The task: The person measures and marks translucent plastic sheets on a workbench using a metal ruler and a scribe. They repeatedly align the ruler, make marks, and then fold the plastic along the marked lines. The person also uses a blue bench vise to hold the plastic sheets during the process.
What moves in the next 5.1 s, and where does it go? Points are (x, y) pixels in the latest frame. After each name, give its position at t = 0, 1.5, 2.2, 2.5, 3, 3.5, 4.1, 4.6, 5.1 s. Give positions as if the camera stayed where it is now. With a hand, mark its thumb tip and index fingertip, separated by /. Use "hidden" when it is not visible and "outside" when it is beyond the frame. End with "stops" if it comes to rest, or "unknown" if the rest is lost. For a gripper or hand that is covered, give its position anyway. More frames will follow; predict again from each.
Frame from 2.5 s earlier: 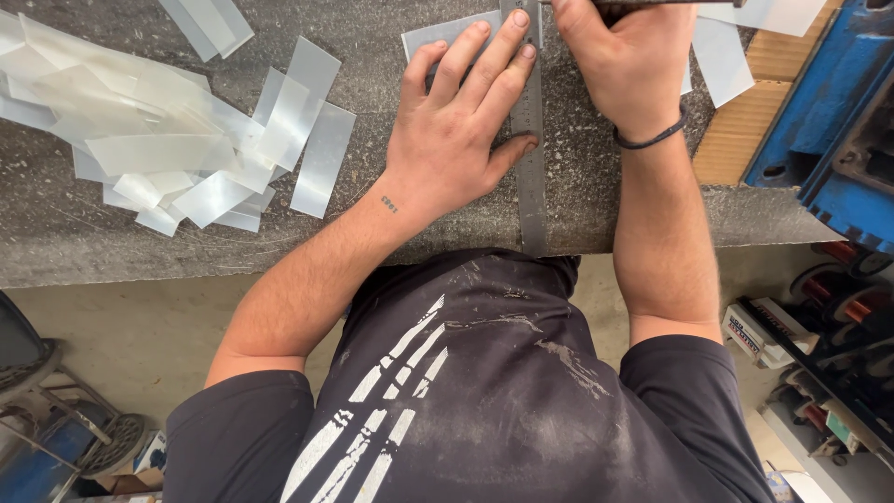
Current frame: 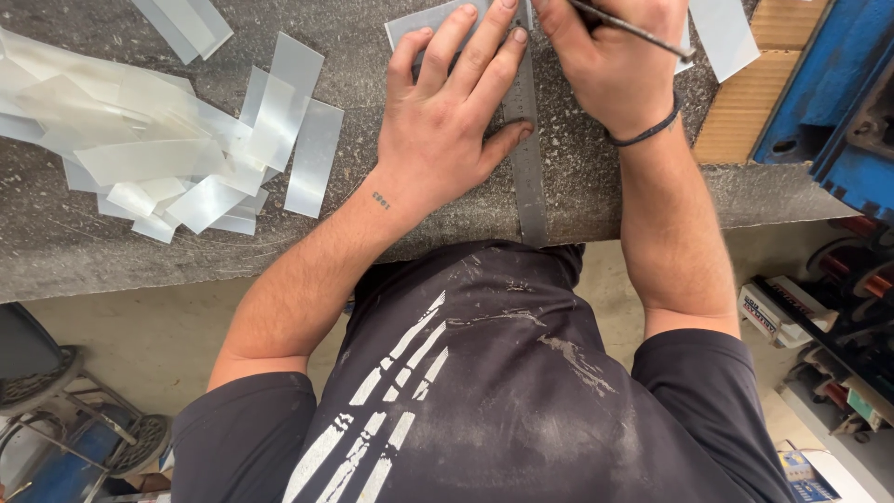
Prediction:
short steel ruler: (521, 109) (501, 116) (509, 117) (415, 108) (452, 78) outside stops
thin metal scribe: (622, 25) (607, 19) (607, 65) (507, 237) (501, 247) (511, 108) outside stops
translucent plastic strip: (439, 22) (435, 25) (436, 11) (358, 61) (368, 136) (341, 208) (543, 134) (536, 174) (527, 179)
left hand: (514, 128)/(510, 39) (509, 132)/(501, 43) (511, 122)/(502, 31) (444, 157)/(421, 72) (423, 215)/(410, 151) (377, 252)/(397, 237) (545, 189)/(577, 128) (560, 179)/(582, 151) (547, 173)/(565, 147)
right hand: outside outside (553, 34)/(563, 8) (464, 207)/(476, 143) (467, 224)/(486, 162) (518, 40)/outside (555, 142)/(579, 114) (575, 149)/(591, 126) (563, 150)/(579, 132)

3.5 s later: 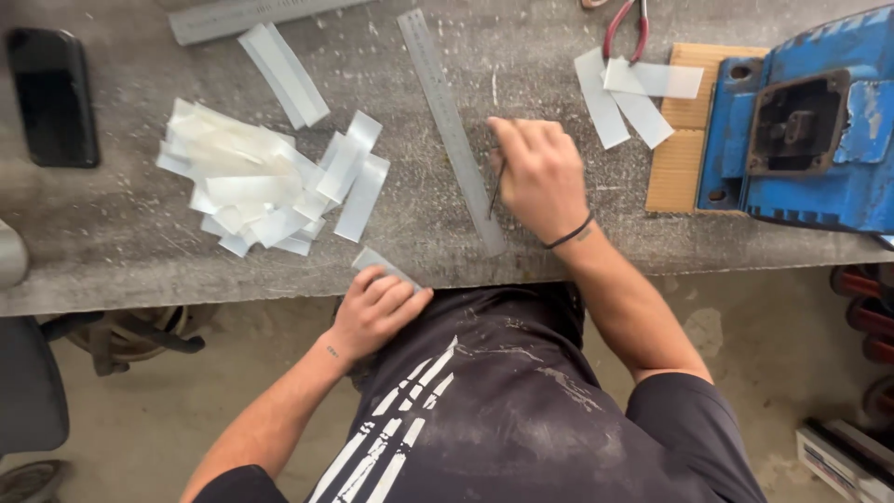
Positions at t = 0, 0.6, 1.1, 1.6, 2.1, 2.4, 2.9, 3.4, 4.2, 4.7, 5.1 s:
thin metal scribe: (497, 184) (520, 114) stops
translucent plastic strip: (387, 271) (519, 192) (520, 218) (515, 225) (515, 227) (510, 225) (542, 211) (516, 214) (512, 213) (678, 66) (646, 82)
translucent plastic strip: (349, 156) (349, 156) (349, 156) (349, 156) (349, 156) (349, 156) (349, 156) (349, 156) (349, 156) (349, 156) (426, 79)
left hand: (410, 306)/(426, 290) (517, 211)/(525, 170) (525, 206)/(534, 188) (520, 210)/(527, 193) (522, 200)/(526, 188) (524, 213)/(526, 201) (525, 216)/(524, 199) (508, 199)/(512, 184) (491, 193)/(494, 194) (405, 184)/(411, 149) (388, 168)/(385, 133)
right hand: (498, 153)/(495, 119) (525, 199)/(534, 179) (537, 201)/(542, 185) (530, 204)/(537, 190) (537, 195)/(541, 188) (532, 202)/(548, 201) (525, 206)/(546, 196) (522, 203)/(531, 195) (522, 203)/(531, 196) (655, 100)/(676, 77) (613, 124)/(629, 106)

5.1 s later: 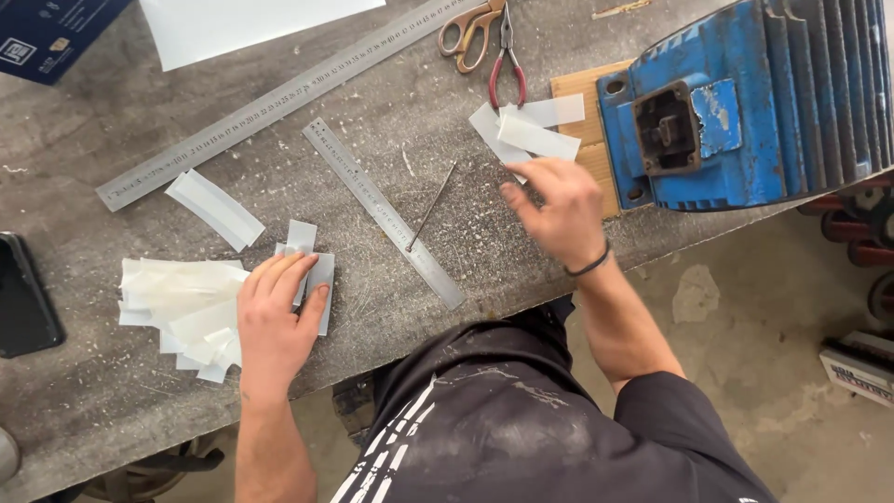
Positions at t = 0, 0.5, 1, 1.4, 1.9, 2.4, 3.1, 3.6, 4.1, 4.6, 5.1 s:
short steel ruler: (383, 212) (383, 212) (355, 212) (351, 211) (341, 218) stops
translucent plastic strip: (299, 249) (284, 246) (281, 265) (315, 245) (318, 218) (287, 241) stops
translucent plastic strip: (497, 138) (497, 138) (497, 138) (497, 138) (481, 155) (484, 201) (469, 257) (456, 279) (456, 276) (465, 256) (499, 220)
left hand: (324, 286)/(311, 258) (296, 267)/(261, 236) (281, 271)/(277, 266) (308, 244)/(300, 222) (315, 208)/(304, 182) (428, 240)/(424, 208) (468, 274)/(458, 249) (458, 275)/(451, 256) (455, 276)/(449, 265) (470, 287)/(459, 276) (469, 261)/(463, 248)
right hand: (503, 188)/(511, 167) (411, 285)/(404, 256) (388, 339)/(370, 281) (370, 375)/(332, 305) (480, 138)/(466, 106) (481, 164)/(495, 151) (472, 257)/(482, 243) (464, 272)/(469, 260) (460, 270)/(464, 261) (462, 271)/(480, 262) (476, 264)/(499, 252)

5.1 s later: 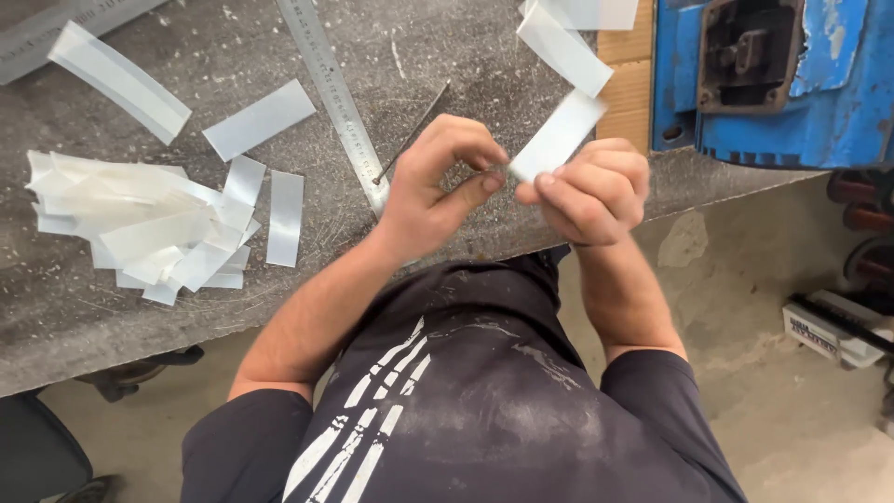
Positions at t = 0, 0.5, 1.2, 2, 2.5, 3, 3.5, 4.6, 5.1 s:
translucent plastic strip: (564, 52) (564, 52) (547, 108) (522, 108) (518, 78) (521, 183) (537, 72) (554, 53) (554, 53)
translucent plastic strip: (557, 136) (530, 63) stops
translucent plastic strip: (594, 13) (594, 13) (524, 82) (529, 135) (481, 129) (504, 107) (505, 191) (488, 232) (475, 226)
translucent plastic strip: hidden hidden hidden hidden (531, 157) (504, 147) hidden (540, 90) (540, 90)
left hand: (504, 183)/(500, 166) (491, 155)/(491, 128) (509, 81)/(516, 36) (483, 170)/(507, 104) (460, 224)/(476, 159) (473, 232)/(483, 178) (456, 257)/(471, 232) (474, 235)/(476, 220) (476, 226)/(478, 209)
right hand: (512, 187)/(545, 178) (516, 99)/(531, 61) (515, 116)/(551, 49) (533, 169)/(527, 139) (546, 151)/(537, 120) (542, 210)/(528, 194) (554, 67)/(544, 46) (494, 233)/(506, 225) (489, 220)/(494, 209)

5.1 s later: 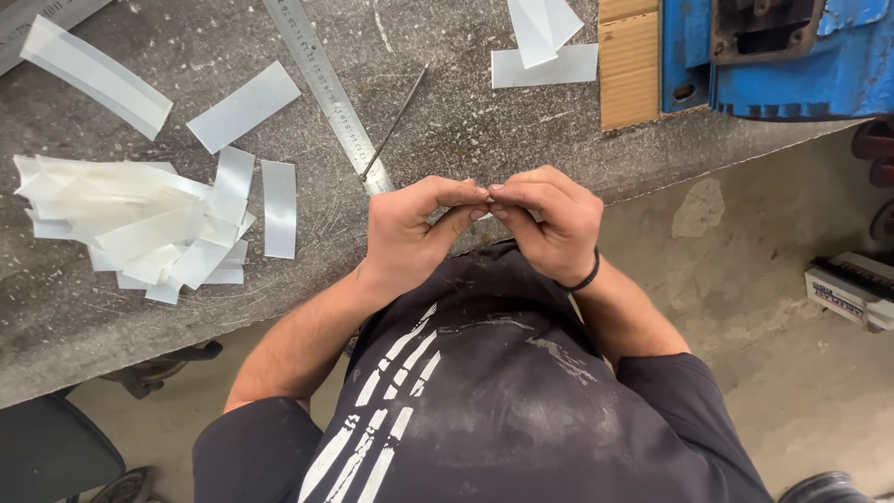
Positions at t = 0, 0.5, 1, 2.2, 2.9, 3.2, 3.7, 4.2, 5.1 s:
short steel ruler: (332, 98) (332, 98) (332, 98) (332, 98) (332, 98) (332, 98) (332, 98) (332, 98) (372, 132)
translucent plastic strip: (243, 106) (243, 106) (243, 106) (243, 106) (243, 106) (243, 106) (243, 106) (166, 132) hidden
translucent plastic strip: (483, 210) (485, 216) (485, 198) (483, 203) (483, 186) (476, 198) (480, 139) outside outside
left hand: (479, 209)/(480, 191) (481, 204)/(473, 185) (478, 202)/(472, 187) (475, 205)/(471, 193) (471, 189)/(461, 182) (472, 186)/(462, 179) (427, 212)/(418, 209) (149, 171)/(121, 153) (299, 133)/(258, 87)
right hand: (492, 203)/(498, 190) (497, 199)/(512, 179) (490, 190)/(495, 180) (483, 191)/(496, 190) (471, 192)/(497, 173) (481, 181)/(489, 175) (512, 150)/(521, 161) (429, 158)/(411, 123) (405, 265)/(380, 204)

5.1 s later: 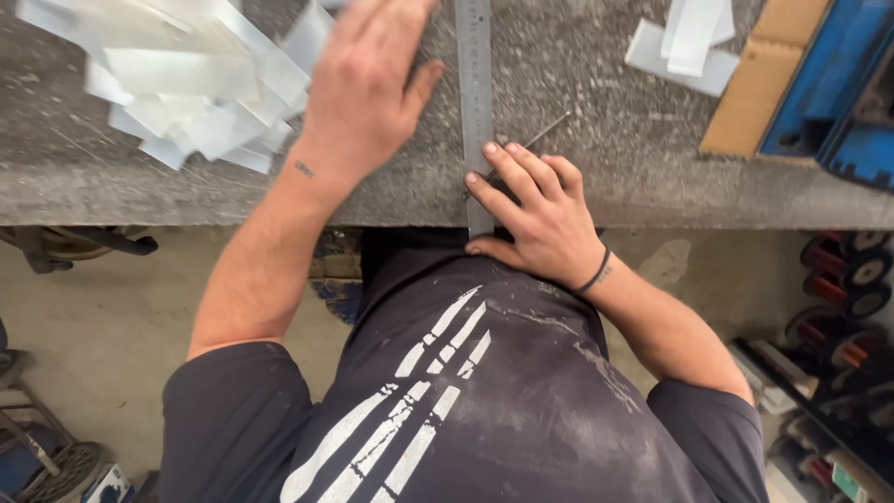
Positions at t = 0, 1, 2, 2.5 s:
short steel ruler: (476, 98) (477, 95) (497, 83) (505, 78)
thin metal scribe: (535, 140) (535, 140) outside outside
translucent plastic strip: hidden outside (429, 26) (441, 24)
left hand: (434, 69)/(426, 2) (482, 69)/outside (504, 108)/outside (494, 104)/outside
right hand: (469, 244)/(472, 174) (474, 220)/(474, 148) outside outside

